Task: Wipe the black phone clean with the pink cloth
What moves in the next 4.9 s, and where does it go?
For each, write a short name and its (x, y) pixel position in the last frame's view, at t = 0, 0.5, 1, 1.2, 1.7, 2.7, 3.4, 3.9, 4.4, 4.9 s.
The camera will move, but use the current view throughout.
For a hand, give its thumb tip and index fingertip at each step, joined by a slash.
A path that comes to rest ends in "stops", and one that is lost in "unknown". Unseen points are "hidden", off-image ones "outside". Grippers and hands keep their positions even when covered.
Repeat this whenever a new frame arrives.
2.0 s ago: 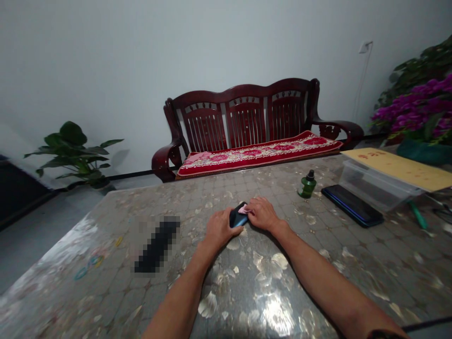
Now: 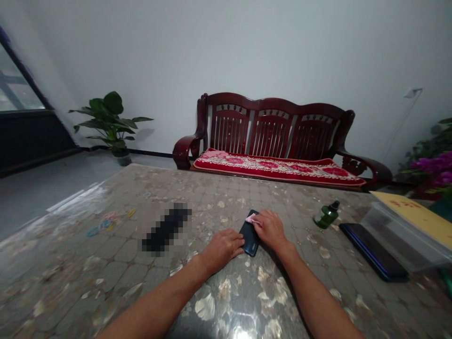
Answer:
small pink cloth: (251, 218) (252, 211) (245, 224) (253, 220) (250, 222) (249, 226) (254, 221) (247, 234) (272, 221) (278, 216)
left hand: (244, 252)/(244, 247) (245, 250)/(245, 248) (245, 252)/(244, 249) (242, 248)/(243, 245) (249, 252)/(243, 232) (243, 246)/(241, 233) (244, 248)/(238, 237) (244, 250)/(239, 239) (236, 238)/(254, 225) (237, 230)/(257, 217)
right hand: (255, 223)/(249, 222) (256, 213)/(252, 214) (250, 226)/(244, 226) (255, 225)/(249, 225) (251, 222)/(250, 224) (252, 228)/(250, 229) (258, 226)/(253, 226) (250, 234)/(247, 236) (271, 218)/(269, 218) (278, 213)/(276, 212)

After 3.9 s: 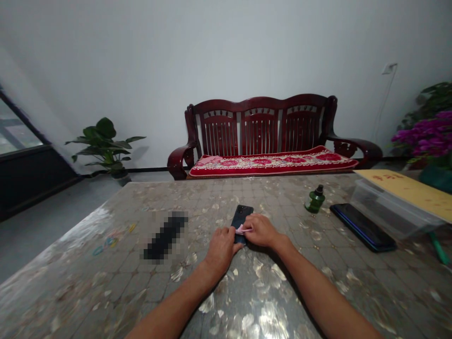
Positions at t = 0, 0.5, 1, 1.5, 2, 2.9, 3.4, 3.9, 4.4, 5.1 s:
small pink cloth: (242, 230) (263, 214) (268, 209) (262, 208) (253, 217) (252, 215) (248, 215) (247, 219) (252, 222) (252, 221)
left hand: (240, 246)/(235, 236) (232, 235)/(247, 220) (233, 228)/(251, 213) (234, 239)/(232, 222) (227, 244)/(229, 224) (228, 242)/(229, 225) (230, 241)/(229, 223) stops
right hand: (244, 229)/(242, 232) (261, 211)/(259, 212) (267, 206)/(266, 205) (261, 207)/(260, 210) (255, 220)/(251, 221) (253, 218)/(249, 219) (250, 219)/(245, 220) (250, 222)/(244, 222) (255, 226)/(248, 226) (256, 224)/(249, 224)

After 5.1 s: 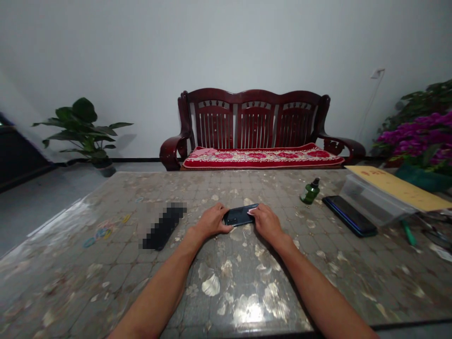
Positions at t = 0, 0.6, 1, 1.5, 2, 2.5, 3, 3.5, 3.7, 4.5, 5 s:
small pink cloth: (252, 211) (251, 211) (252, 210) (253, 208) (254, 210) (259, 208) (260, 209) (261, 207) (251, 209) (247, 212) (245, 212)

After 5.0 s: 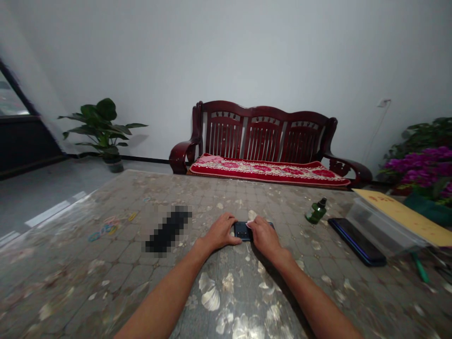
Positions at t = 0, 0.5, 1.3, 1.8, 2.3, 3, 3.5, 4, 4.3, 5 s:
small pink cloth: (249, 224) (238, 223) (258, 221) (260, 227) (258, 229) (268, 227) (268, 225) (272, 225) (266, 229) (267, 222)
right hand: (254, 227)/(248, 228) (244, 225)/(237, 227) (262, 223)/(255, 223) (264, 231)/(256, 229) (263, 234)/(254, 232) (273, 231)/(265, 228) (272, 232)/(263, 227) (276, 231)/(268, 226) (272, 236)/(263, 231) (271, 226)/(263, 224)

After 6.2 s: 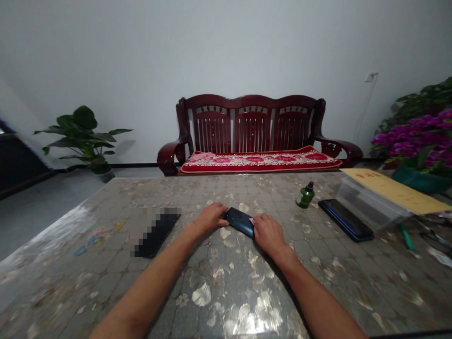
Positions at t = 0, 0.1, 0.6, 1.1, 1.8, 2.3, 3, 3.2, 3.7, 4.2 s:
glossy blue-black phone: (241, 222) (240, 223) (234, 226) (232, 224) (233, 223) (234, 223) (233, 223) stops
small pink cloth: (252, 221) (250, 223) (242, 233) (249, 224) (242, 208) (244, 209) (234, 217) (239, 213) (236, 211) (235, 212)
left hand: (226, 223)/(228, 212) (225, 219)/(227, 209) (225, 229)/(225, 210) (234, 235)/(225, 213) (231, 237)/(229, 214) stops
right hand: (254, 222)/(255, 225) (253, 224)/(253, 227) (244, 233)/(242, 239) (250, 222)/(247, 225) (244, 210)/(244, 213) (247, 213)/(242, 215) (238, 220)/(234, 222) (240, 217)/(236, 218) (236, 216)/(234, 218) (236, 216)/(233, 216)

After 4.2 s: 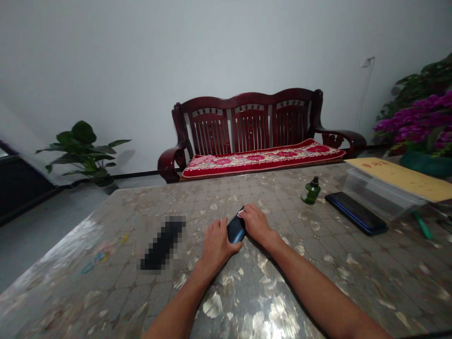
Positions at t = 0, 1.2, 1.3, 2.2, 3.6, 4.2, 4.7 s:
small pink cloth: (240, 214) (237, 219) (241, 214) (225, 218) hidden (246, 217) (253, 219)
left hand: (236, 241)/(228, 219) (224, 236)/(220, 219) stops
right hand: (242, 218)/(238, 219) (241, 221)/(236, 223) (244, 217)/(240, 219) (229, 217)/(225, 221) (259, 209)/(255, 213) (252, 219)/(247, 223) (259, 221)/(253, 225)

